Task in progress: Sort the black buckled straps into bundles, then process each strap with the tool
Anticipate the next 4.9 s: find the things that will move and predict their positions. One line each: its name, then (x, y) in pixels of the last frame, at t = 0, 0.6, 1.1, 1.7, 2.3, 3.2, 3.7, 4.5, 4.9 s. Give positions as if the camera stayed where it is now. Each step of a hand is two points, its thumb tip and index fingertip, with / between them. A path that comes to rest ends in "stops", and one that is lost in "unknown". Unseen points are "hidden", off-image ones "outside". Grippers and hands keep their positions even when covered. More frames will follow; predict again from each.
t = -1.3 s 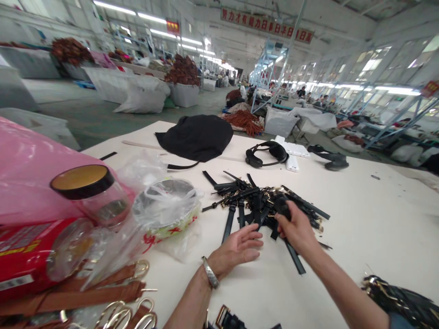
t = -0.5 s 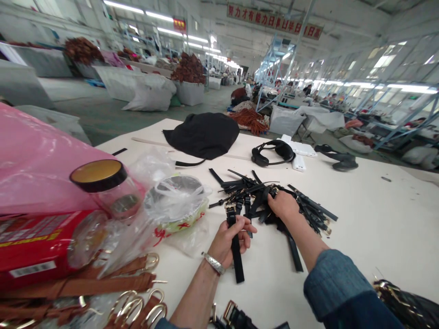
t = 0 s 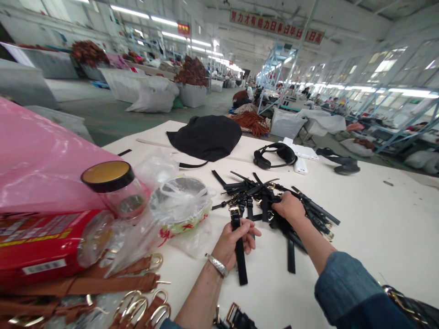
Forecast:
bundle of black buckled straps: (239, 245) (251, 251) (246, 247) (253, 248) (248, 242) (243, 242) (245, 243) stops
left hand: (251, 222)/(252, 225) (262, 235)/(257, 228) (261, 234)/(259, 229) (264, 241)/(266, 234) (259, 239)/(257, 229) (258, 237)/(256, 222) (259, 240)/(259, 222) (259, 240)/(262, 232) (262, 239)/(262, 231)
right hand: (276, 205)/(282, 199) (268, 239)/(269, 246) (297, 216)/(300, 217) (253, 249)/(255, 259) (286, 231)/(287, 229) (292, 229)/(293, 224) (314, 251)/(321, 251) (299, 222)/(302, 223) (298, 212)/(299, 216)

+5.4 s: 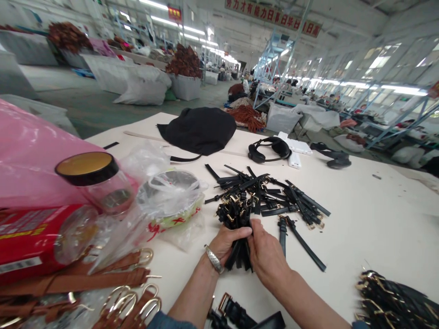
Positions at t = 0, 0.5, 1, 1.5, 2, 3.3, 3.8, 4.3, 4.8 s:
bundle of black buckled straps: (237, 233) (235, 233) (238, 233) (249, 233) (255, 241) outside (249, 300) stops
bunch of black buckled straps: hidden hidden hidden hidden hidden hidden (305, 205) (303, 200) (311, 220)
left hand: (254, 233)/(254, 223) (251, 231)/(249, 230) (253, 234)/(251, 235) (258, 232)/(258, 225) (259, 227)/(269, 230) (250, 237)/(255, 215) (251, 238)/(256, 217) (255, 241)/(260, 221) (259, 246)/(264, 226)
right hand: (251, 234)/(249, 226) (254, 247)/(253, 251) (283, 235)/(295, 232) (264, 229)/(258, 225) (248, 243)/(252, 223) outside unknown

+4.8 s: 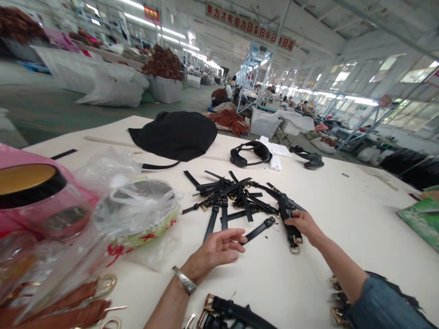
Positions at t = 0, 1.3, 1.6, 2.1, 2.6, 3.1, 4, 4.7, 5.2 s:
bunch of black buckled straps: (289, 222) (230, 224) (232, 230) (230, 231) (236, 233) (238, 238) (246, 247) (238, 241) (233, 241)
left hand: (237, 257)/(244, 233) (241, 249)/(240, 239) (245, 251)/(240, 258) (242, 246)/(238, 259) (243, 252)/(243, 259) (239, 254)/(252, 241) (248, 262)/(245, 258) (247, 259)/(245, 256) (245, 260)/(247, 248)
right hand: (286, 222)/(287, 222) (268, 223)/(267, 212) (291, 223)/(289, 224) (258, 229)/(271, 234) (265, 214)/(276, 219) (277, 249)/(274, 248) (274, 206)/(268, 195) (289, 207)/(290, 209) (281, 219)/(274, 222)

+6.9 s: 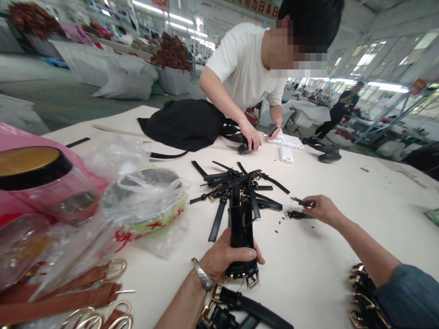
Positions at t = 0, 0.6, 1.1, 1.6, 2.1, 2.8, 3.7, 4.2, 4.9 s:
bunch of black buckled straps: (241, 238) (266, 247) (264, 314) (240, 321) (229, 320) outside (229, 316) stops
black strap with gold buckle: hidden hidden (245, 210) (245, 210) (245, 210) (245, 210) (248, 213) (271, 230) (253, 245)
black strap with gold buckle: hidden hidden hidden hidden (252, 198) (239, 245) (244, 241) stops
left hand: (256, 256)/(260, 255) (258, 273)/(262, 270) outside/(266, 317) (255, 287)/(261, 292) (258, 302)/(259, 301) (261, 326)/(271, 298) (263, 298)/(246, 287) (256, 290)/(246, 287) (261, 282)/(272, 273)
right hand: (303, 212)/(300, 207) (286, 233)/(286, 238) (262, 294)/(250, 268) (268, 278)/(268, 287) (255, 206)/(256, 199) (253, 286)/(260, 289) (257, 220)/(252, 204) (274, 213)/(275, 213) (263, 262)/(260, 268)

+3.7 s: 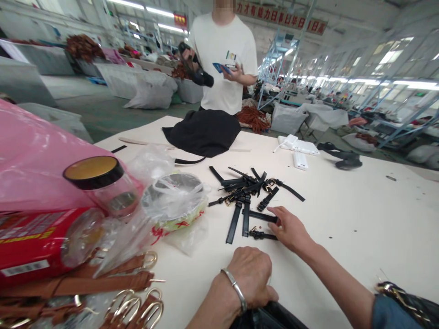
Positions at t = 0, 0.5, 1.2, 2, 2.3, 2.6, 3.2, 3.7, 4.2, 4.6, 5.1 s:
black strap with gold buckle: (264, 218) (287, 236) (271, 248) hidden hidden hidden hidden hidden hidden hidden hidden
black strap with gold buckle: (290, 190) (290, 190) (290, 190) (290, 190) (282, 186) (279, 181) (312, 237) (295, 299) hidden hidden hidden
short black buckled strap: (268, 199) (268, 199) (268, 199) (268, 199) (268, 199) (268, 199) (268, 199) (268, 199) (288, 200) (263, 183) hidden
left hand: (280, 301)/(263, 289) (273, 293)/(263, 289) (278, 284)/(288, 278) (281, 293)/(269, 285) (281, 294)/(269, 283) (281, 293)/(269, 283) (281, 288)/(286, 267) (284, 296)/(283, 279) (288, 293)/(278, 280) (287, 295)/(278, 281) (288, 290)/(277, 279)
right hand: (272, 226)/(267, 210) (289, 220)/(290, 220) (279, 266)/(276, 272) (276, 208)/(265, 197) (280, 192)/(279, 190) (280, 185)/(279, 181) (298, 223)/(300, 232) (292, 275)/(289, 273) (284, 190)/(283, 195) (265, 184)/(262, 180) (273, 193)/(276, 195)

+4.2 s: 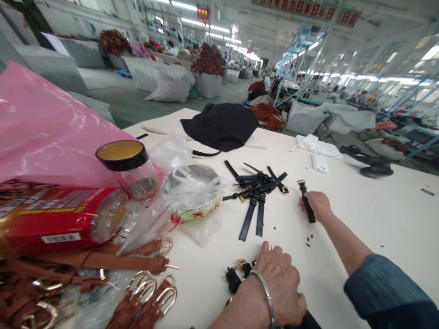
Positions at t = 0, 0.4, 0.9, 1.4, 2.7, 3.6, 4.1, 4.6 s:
short black buckled strap: (307, 203) (280, 182) hidden hidden hidden hidden hidden hidden
black strap with gold buckle: hidden hidden (285, 196) (287, 195) (285, 197) (293, 206) hidden hidden
black strap with gold buckle: (260, 217) (260, 217) (260, 217) (260, 217) (260, 217) (260, 217) (264, 217) (292, 231)
left hand: (305, 302)/(292, 285) (303, 303)/(292, 286) (305, 299)/(291, 284) (305, 298)/(290, 285) (302, 290)/(302, 275) (297, 294)/(290, 279) (299, 298)/(291, 282) (296, 281)/(300, 256)
right hand: (301, 191)/(299, 197) (281, 183)/(278, 179) (289, 194)/(292, 196) (285, 192)/(287, 200) (289, 271)/(280, 258) (291, 209)/(289, 207) (263, 206)/(264, 201) (295, 246)/(286, 237)

